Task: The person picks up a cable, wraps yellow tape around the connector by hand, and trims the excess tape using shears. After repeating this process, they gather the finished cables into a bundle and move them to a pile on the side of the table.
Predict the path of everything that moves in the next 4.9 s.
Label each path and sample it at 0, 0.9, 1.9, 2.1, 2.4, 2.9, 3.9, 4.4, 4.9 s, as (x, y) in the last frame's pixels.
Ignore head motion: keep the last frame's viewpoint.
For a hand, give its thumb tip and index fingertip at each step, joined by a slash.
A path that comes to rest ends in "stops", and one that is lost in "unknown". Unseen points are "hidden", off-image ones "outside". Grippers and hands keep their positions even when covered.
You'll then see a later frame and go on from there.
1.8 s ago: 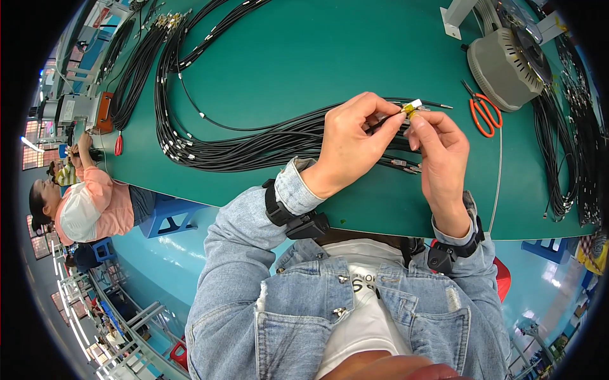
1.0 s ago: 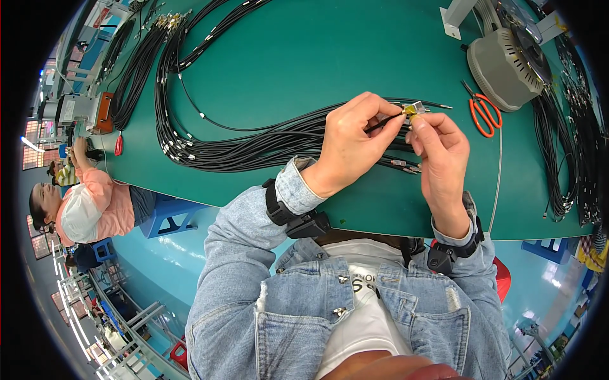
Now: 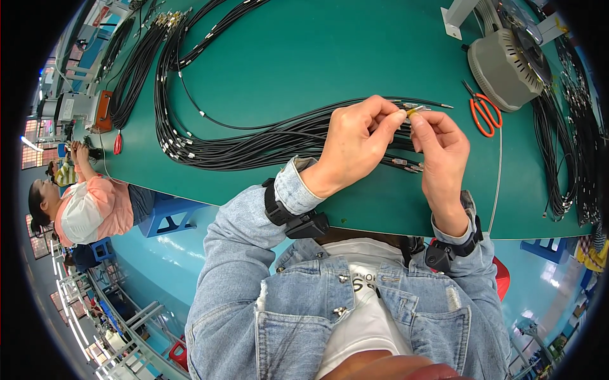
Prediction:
black cable with metal connector: (396, 116) (399, 113) (398, 116) (397, 115) (397, 115) (397, 115) (388, 125) (398, 147) (386, 181)
piece of yellow tape: (411, 112) (407, 108) (408, 110) (408, 110) (408, 110) (407, 110) (405, 117) (417, 148) (386, 207)
right hand: (416, 119)/(412, 117) (413, 119)/(409, 114) (414, 119)/(409, 119) (414, 120)/(409, 120) (414, 120)/(408, 121) (413, 119)/(408, 119) (414, 115)/(407, 115) (446, 112)/(433, 108) (558, 70)/(555, 70)

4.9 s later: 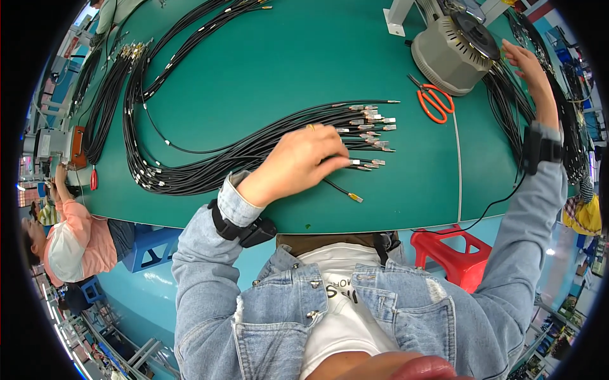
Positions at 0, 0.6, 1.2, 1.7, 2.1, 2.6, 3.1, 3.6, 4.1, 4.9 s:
black cable with metal connector: hidden hidden hidden hidden (321, 142) (338, 122) (336, 126) (336, 127) (336, 128) (329, 138)
piece of yellow tape: hidden hidden (419, 118) (395, 128) (400, 126) (354, 123) (344, 122) (344, 122) stops
left hand: (343, 167)/(341, 160) (343, 147)/(339, 140) (344, 156)/(340, 148) (340, 162)/(336, 154) (335, 143)/(334, 135) (335, 126)/(343, 123) (334, 129)/(343, 127) (334, 130)/(343, 126) (334, 129)/(341, 127) (332, 124)/(334, 136)
right hand: (507, 43)/(504, 45) (511, 38)/(508, 39) (426, 125)/(417, 122) (401, 134)/(395, 132) (405, 131)/(398, 127) (359, 126)/(356, 123) (350, 127)/(349, 125) (350, 126)/(348, 125) (351, 127)/(348, 126) (346, 131)/(343, 128)

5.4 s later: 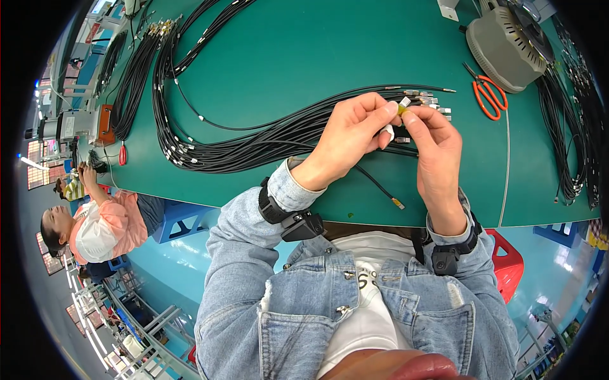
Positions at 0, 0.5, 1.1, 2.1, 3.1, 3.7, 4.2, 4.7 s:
black cable with metal connector: (390, 120) (394, 117) (394, 114) (394, 115) (396, 124) (381, 128) (407, 145) (390, 183)
piece of yellow tape: (401, 109) (404, 112) (405, 110) (407, 107) (405, 117) (401, 111) (420, 142) (410, 196)
left hand: (391, 106)/(397, 121) (397, 110)/(398, 124) (395, 117)/(392, 118) (397, 116)/(393, 122) (395, 113)/(399, 135) (387, 107)/(392, 136) (413, 149)/(407, 157) (415, 166)/(410, 157)
right hand: (409, 118)/(403, 113) (412, 118)/(406, 111) (412, 118)/(406, 108) (415, 115)/(409, 111) (411, 115)/(403, 112) (414, 111)/(400, 109) (438, 121)/(424, 120) (569, 62)/(572, 63)

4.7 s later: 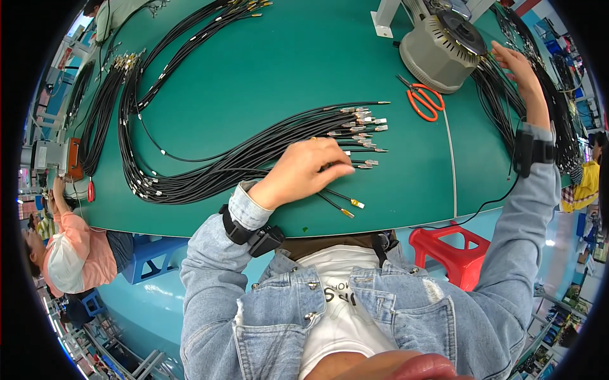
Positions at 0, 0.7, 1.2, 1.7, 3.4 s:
black cable with metal connector: hidden hidden (324, 129) (355, 121) (351, 127)
piece of yellow tape: hidden hidden (378, 113) (365, 120) (359, 123)
left hand: (349, 175)/(344, 169) (317, 138)/(313, 132) (334, 127)/(329, 122) (356, 125)/(359, 123) (354, 127)/(358, 125)
right hand: (499, 47)/(500, 46) (493, 33)/(484, 34) (386, 116)/(381, 117) (371, 127)/(370, 127) (366, 129)/(365, 129)

